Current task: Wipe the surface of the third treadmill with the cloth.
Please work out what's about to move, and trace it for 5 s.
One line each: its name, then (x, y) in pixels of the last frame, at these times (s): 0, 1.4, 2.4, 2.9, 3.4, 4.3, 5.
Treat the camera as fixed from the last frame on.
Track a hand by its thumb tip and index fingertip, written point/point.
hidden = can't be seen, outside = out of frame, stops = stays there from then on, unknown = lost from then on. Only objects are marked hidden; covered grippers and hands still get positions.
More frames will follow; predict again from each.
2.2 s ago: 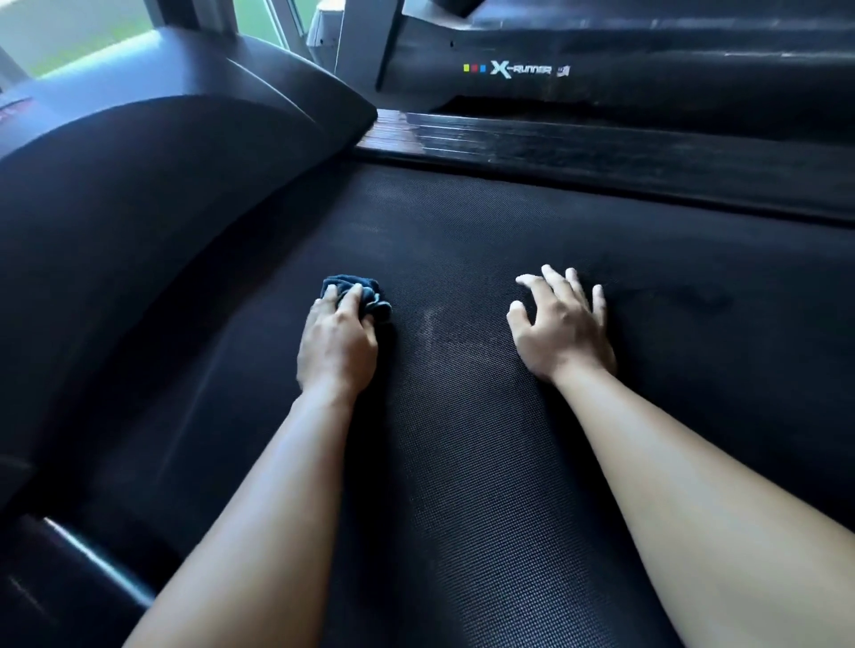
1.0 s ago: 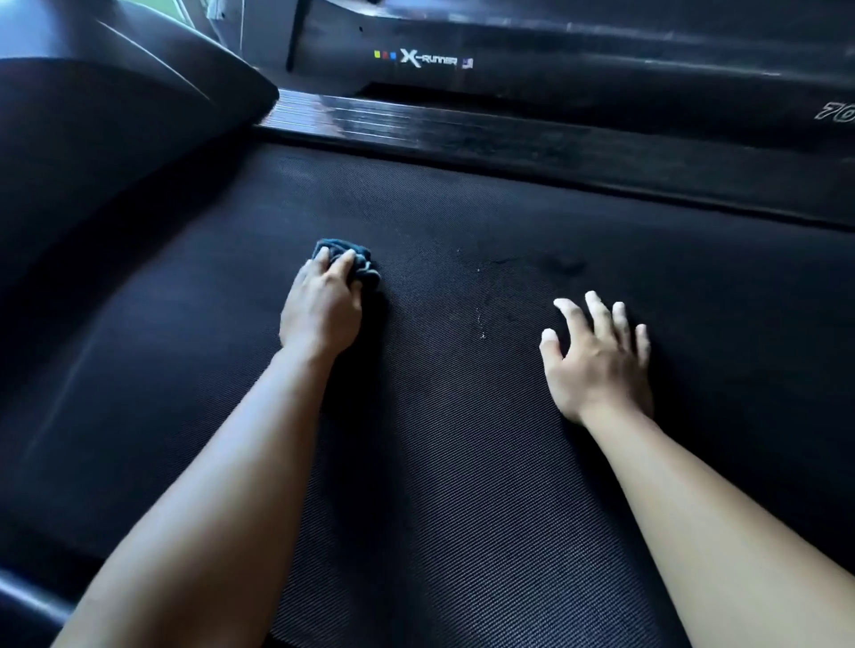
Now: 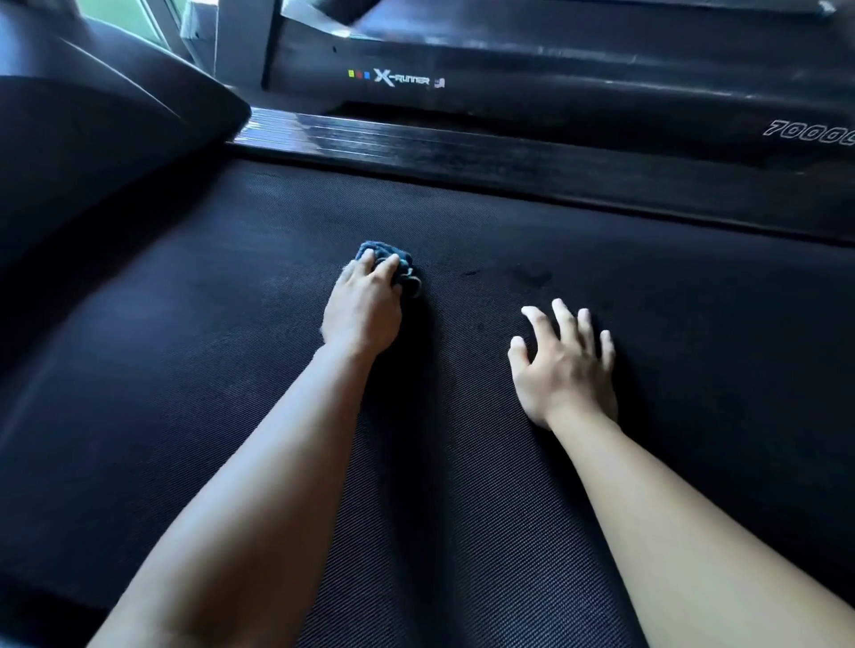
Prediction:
blue cloth: (387, 265) (411, 257) (427, 252) (439, 210) (391, 294) (573, 379) (598, 330)
left hand: (397, 285)/(391, 255) (410, 284)/(415, 255) (423, 279)/(431, 247) (447, 233)/(446, 211) (400, 320)/(390, 282) (577, 422)/(576, 376) (604, 364)/(608, 324)
right hand: (517, 339)/(528, 308) (520, 339)/(528, 307) (519, 337)/(528, 306) (520, 340)/(530, 306) (524, 339)/(531, 309) (690, 387)/(697, 354) (690, 386)/(697, 353)

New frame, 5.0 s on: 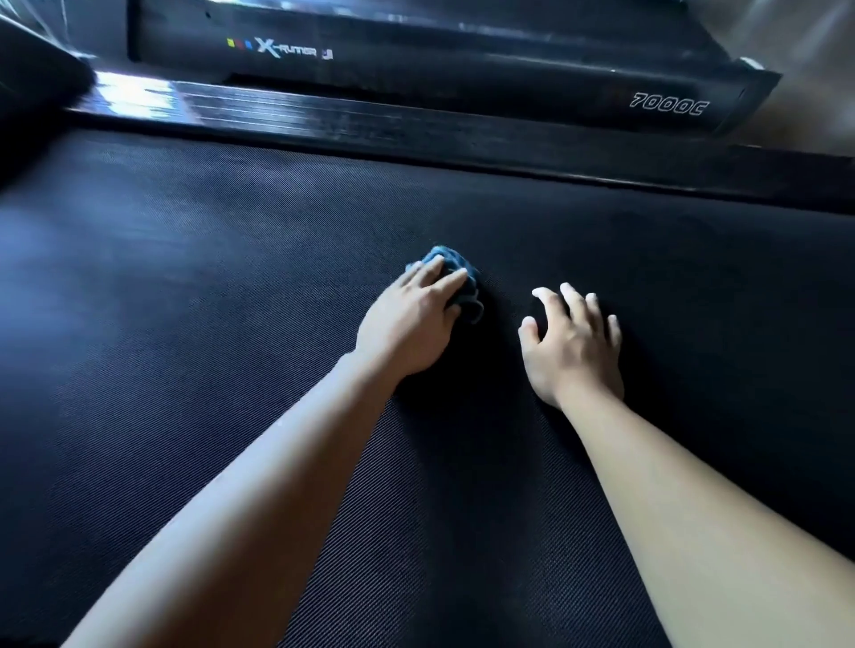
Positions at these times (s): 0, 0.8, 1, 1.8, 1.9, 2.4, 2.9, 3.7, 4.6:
blue cloth: (449, 277) (438, 261) (436, 306) (454, 307) (418, 308) (345, 202) (436, 256) (478, 199) (475, 219)
left hand: (455, 308)/(459, 271) (446, 289)/(447, 253) (439, 340)/(446, 297) (458, 342)/(466, 304) (418, 346)/(422, 307) (360, 220)/(353, 199) (437, 288)/(443, 253) (488, 225)/(493, 202) (479, 246)/(483, 214)

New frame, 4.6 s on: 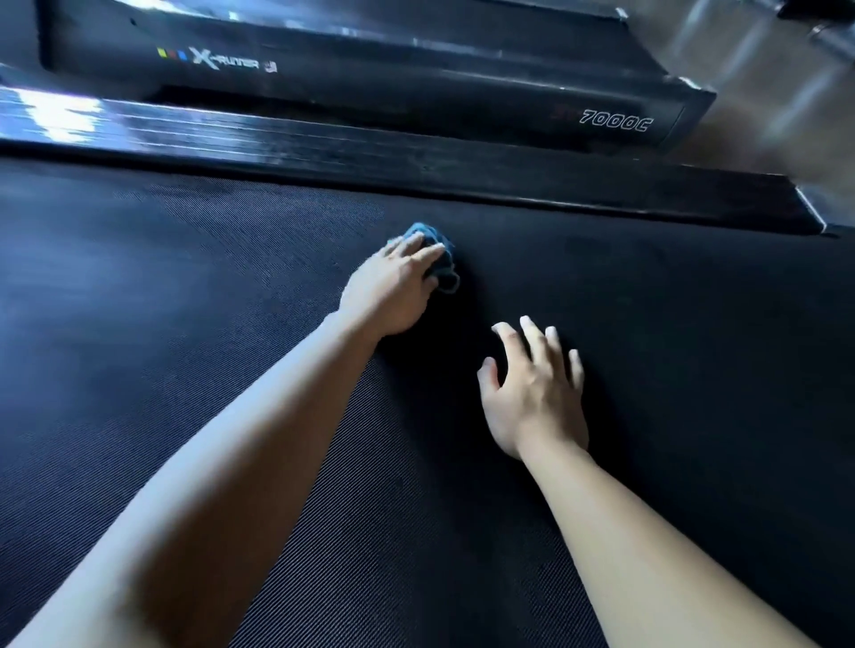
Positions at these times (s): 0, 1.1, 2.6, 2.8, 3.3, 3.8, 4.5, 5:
blue cloth: (427, 251) (496, 231) (418, 244) (447, 219) (575, 274) (419, 318) (470, 424) (544, 342)
left hand: (432, 279)/(436, 245) (513, 250)/(504, 223) (427, 262)/(417, 231) (462, 234)/(453, 215) (576, 299)/(584, 269) (427, 344)/(415, 301) (474, 477)/(468, 420) (561, 375)/(556, 333)
right hand: (490, 360)/(498, 324) (629, 375)/(633, 341) (631, 374)/(634, 341) (628, 373)/(631, 341) (632, 373)/(634, 339) (634, 396)/(641, 356) (668, 489)/(677, 438) (665, 489)/(674, 439)

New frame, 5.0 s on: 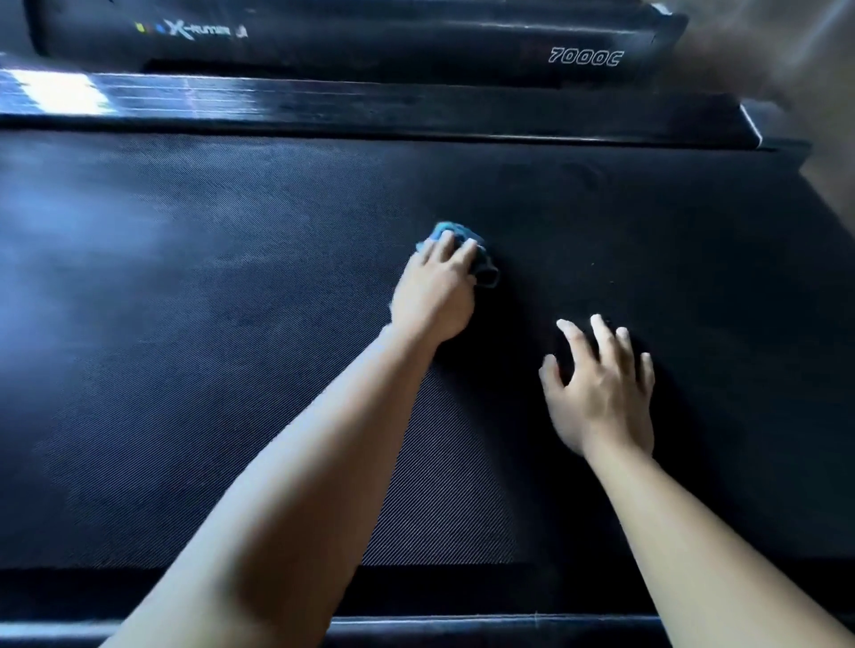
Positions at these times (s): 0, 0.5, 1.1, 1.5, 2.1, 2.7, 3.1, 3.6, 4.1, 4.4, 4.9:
blue cloth: (457, 251) (347, 286) (465, 299) (360, 330) (442, 427) (552, 352) (532, 435) (562, 347) (450, 366) (556, 335) (455, 382)
left hand: (470, 277)/(470, 244) (351, 314)/(345, 278) (469, 339)/(471, 302) (367, 368)/(362, 325) (448, 486)/(439, 431) (567, 391)/(557, 346) (539, 492)/(531, 434) (572, 388)/(566, 346) (459, 408)/(450, 362) (566, 374)/(560, 334) (465, 423)/(454, 378)
right hand: (551, 362)/(566, 325) (550, 359)/(565, 323) (551, 360)/(567, 320) (553, 361)/(568, 324) (662, 453)/(672, 405) (705, 458)/(725, 415) (702, 457)/(725, 414) (701, 456)/(724, 411) (700, 456)/(725, 413) (700, 456)/(723, 411) (700, 455)/(725, 406)

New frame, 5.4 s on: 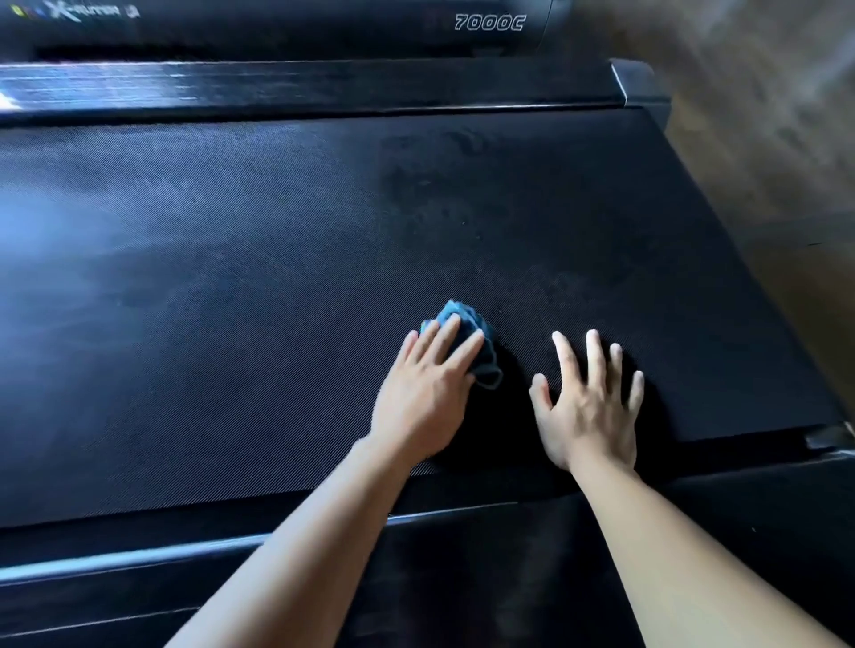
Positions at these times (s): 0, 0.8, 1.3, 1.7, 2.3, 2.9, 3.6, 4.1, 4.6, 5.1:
blue cloth: (461, 338) (456, 311) (402, 339) (507, 274) (533, 362) (638, 309) (618, 261) (602, 324) (749, 375) (727, 265)
left hand: (465, 377)/(470, 336) (464, 349)/(467, 309) (410, 377)/(405, 336) (519, 301)/(512, 262) (539, 403)/(532, 360) (646, 345)/(648, 307) (628, 289)/(627, 256) (606, 358)/(608, 317) (739, 411)/(755, 379) (727, 291)/(733, 261)
right hand: (540, 381)/(562, 336) (542, 377)/(564, 333) (536, 378)/(560, 334) (655, 355)/(675, 324) (714, 347)/(738, 318) (717, 349)/(735, 319) (720, 348)/(735, 317) (765, 392)/(774, 356) (819, 435)/(843, 394) (836, 434)/outside

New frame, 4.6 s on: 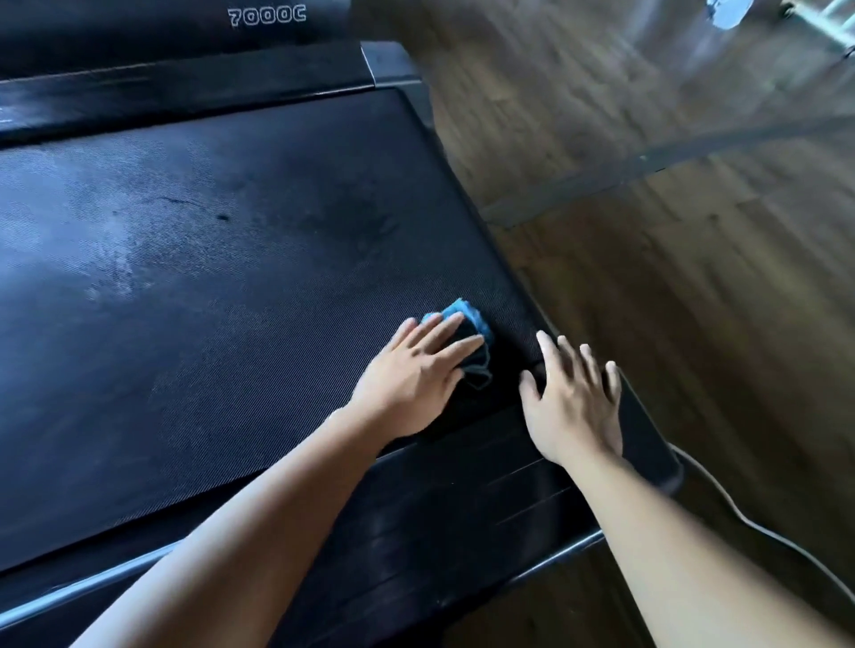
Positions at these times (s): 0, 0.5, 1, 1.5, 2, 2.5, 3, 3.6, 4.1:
blue cloth: (462, 334) (451, 231) (442, 328) (475, 287) (398, 335) (220, 301) (92, 256) (301, 208) (159, 226)
left hand: (456, 370)/(471, 336) (454, 256)/(459, 226) (434, 360)/(446, 332) (471, 316)/(480, 289) (389, 366)/(404, 328) (217, 331)/(219, 291) (113, 275)/(97, 245) (312, 238)/(318, 216) (173, 248)/(164, 217)
right hand: (528, 374)/(546, 331) (540, 370)/(557, 326) (539, 375)/(556, 331) (540, 374)/(555, 328) (541, 376)/(551, 337) (447, 329)/(446, 307) (391, 261)/(402, 237) (392, 256)/(401, 226) (389, 254)/(398, 224)

